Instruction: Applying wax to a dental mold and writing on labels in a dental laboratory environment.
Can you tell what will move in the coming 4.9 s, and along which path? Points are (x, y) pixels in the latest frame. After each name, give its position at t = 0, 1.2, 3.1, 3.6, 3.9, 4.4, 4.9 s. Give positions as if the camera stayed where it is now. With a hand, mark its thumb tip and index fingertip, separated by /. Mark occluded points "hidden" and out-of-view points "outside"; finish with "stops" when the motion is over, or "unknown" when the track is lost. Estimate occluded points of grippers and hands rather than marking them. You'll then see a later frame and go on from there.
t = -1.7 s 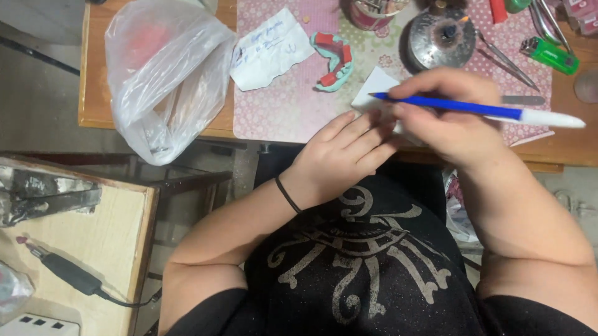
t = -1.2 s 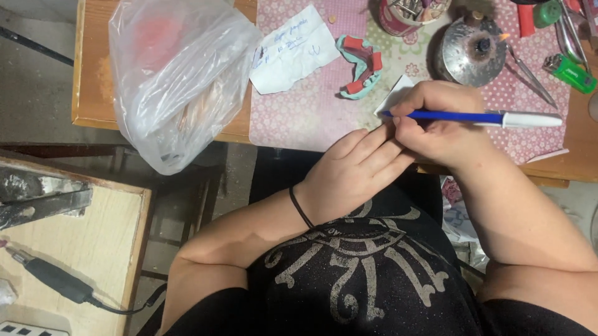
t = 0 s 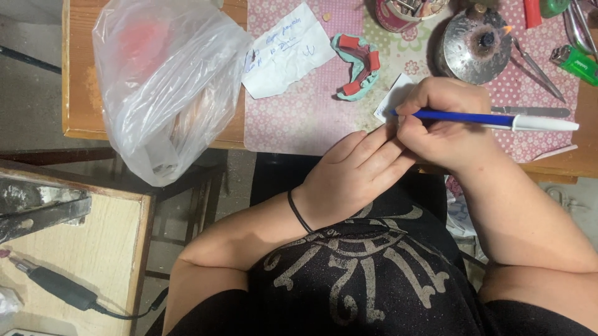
blue ballpoint pen with white cap: (484, 119) (480, 113) (480, 142) (448, 174) (458, 172) (463, 167) (475, 132)
small white notepad: (396, 99) (395, 103) (422, 123) (422, 123) (422, 123) (422, 123) (421, 115)
translucent plastic bag with red contents: (168, 86) (168, 86) (168, 86) (168, 86) (168, 86) (149, 95) (165, 100)
left hand: (404, 164)/(417, 150) (397, 164)/(416, 152) outside (304, 137)/(297, 99) (289, 123)/(248, 79) (226, 110)/(232, 71) (422, 165)/(431, 160)
right hand: (405, 112)/(404, 114) (411, 102)/(410, 101) (454, 102)/(436, 86) (414, 175)/(432, 158) (426, 165)/(450, 161) (438, 149)/(456, 156) (456, 117)/(479, 115)

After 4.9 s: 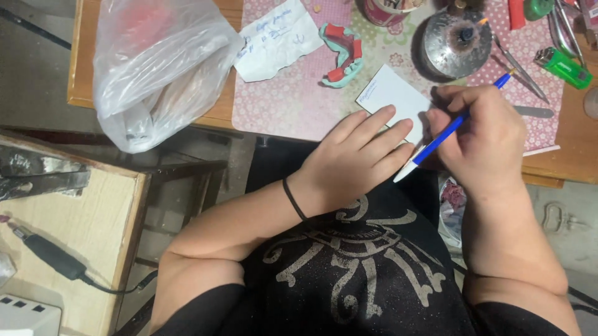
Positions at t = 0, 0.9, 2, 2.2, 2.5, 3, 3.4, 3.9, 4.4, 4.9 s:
blue ballpoint pen with white cap: (453, 126) (422, 122) (427, 122) (429, 122) (431, 120) (432, 120) (434, 119) (446, 110) (442, 114) (437, 118)
small white notepad: (395, 101) (350, 106) (349, 106) (350, 105) (351, 105) (351, 106) (351, 106) (360, 109) stops
left hand: (398, 152)/(407, 147) (352, 160)/(367, 157) (357, 155)/(362, 154) stops
right hand: (436, 111)/(456, 109) (355, 115)/(363, 118) (357, 108)/(367, 115) (359, 107)/(369, 114) (363, 105)/(370, 111) (367, 102)/(373, 106) (370, 100)/(376, 103) (374, 96)/(384, 95) (375, 99)/(387, 98) (373, 100)/(383, 104)

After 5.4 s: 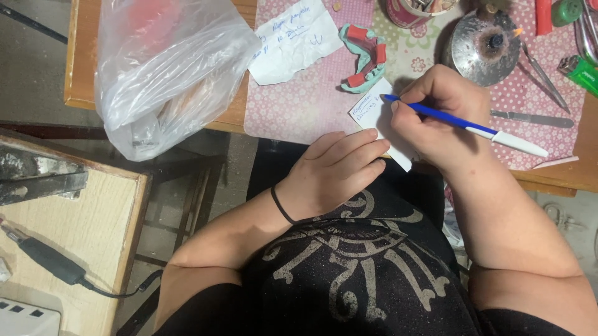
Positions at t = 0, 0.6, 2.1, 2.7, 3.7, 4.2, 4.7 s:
blue ballpoint pen with white cap: (463, 124) (466, 124) (462, 144) stops
right hand: (396, 102)/(408, 108) (398, 102)/(411, 107) (386, 133)/(400, 137) (383, 137)/(395, 136) (385, 132)/(397, 135) (386, 132)/(399, 137) (387, 126)/(400, 131)

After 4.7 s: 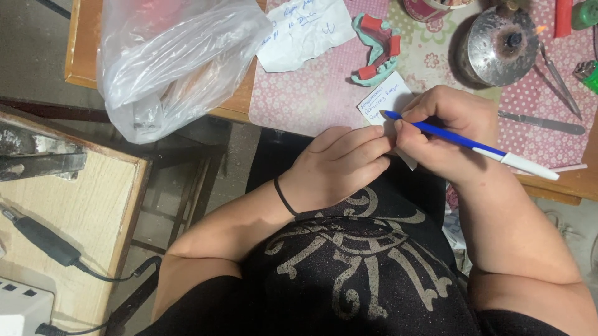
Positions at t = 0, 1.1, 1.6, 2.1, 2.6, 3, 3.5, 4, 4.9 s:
blue ballpoint pen with white cap: (469, 144) (472, 141) (477, 140) (476, 137) (478, 144) (477, 141) (477, 152) (477, 153) (481, 152)
left hand: (380, 158)/(386, 161) (381, 160)/(385, 163) (381, 160)/(386, 162) (378, 160)/(385, 162) (378, 159)/(385, 161) (377, 160)/(386, 162) (376, 157)/(374, 168) stops
right hand: (395, 122)/(408, 128) (405, 112)/(417, 120) (411, 109)/(420, 117) (415, 103)/(426, 111) (406, 121)/(418, 128) (407, 116)/(417, 122) (395, 139)/(412, 145) (395, 136)/(414, 145) (404, 129)/(421, 137)

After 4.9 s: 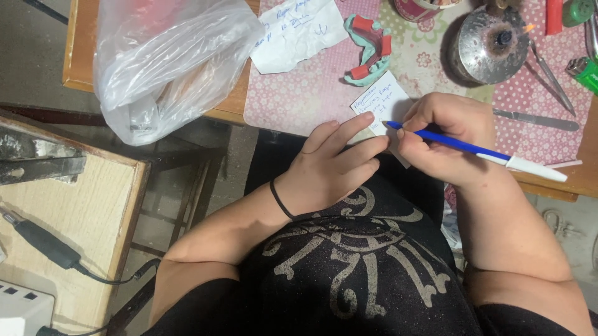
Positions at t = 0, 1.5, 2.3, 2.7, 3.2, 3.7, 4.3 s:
blue ballpoint pen with white cap: (474, 150) (484, 138) (481, 138) (483, 139) (495, 135) (489, 137) (489, 136)
right hand: (398, 129)/(414, 136) (404, 124)/(414, 121) (401, 123)/(404, 126) (404, 122)/(406, 124) (413, 119)/(414, 118) (411, 117)/(411, 117) (417, 115)/(415, 114)

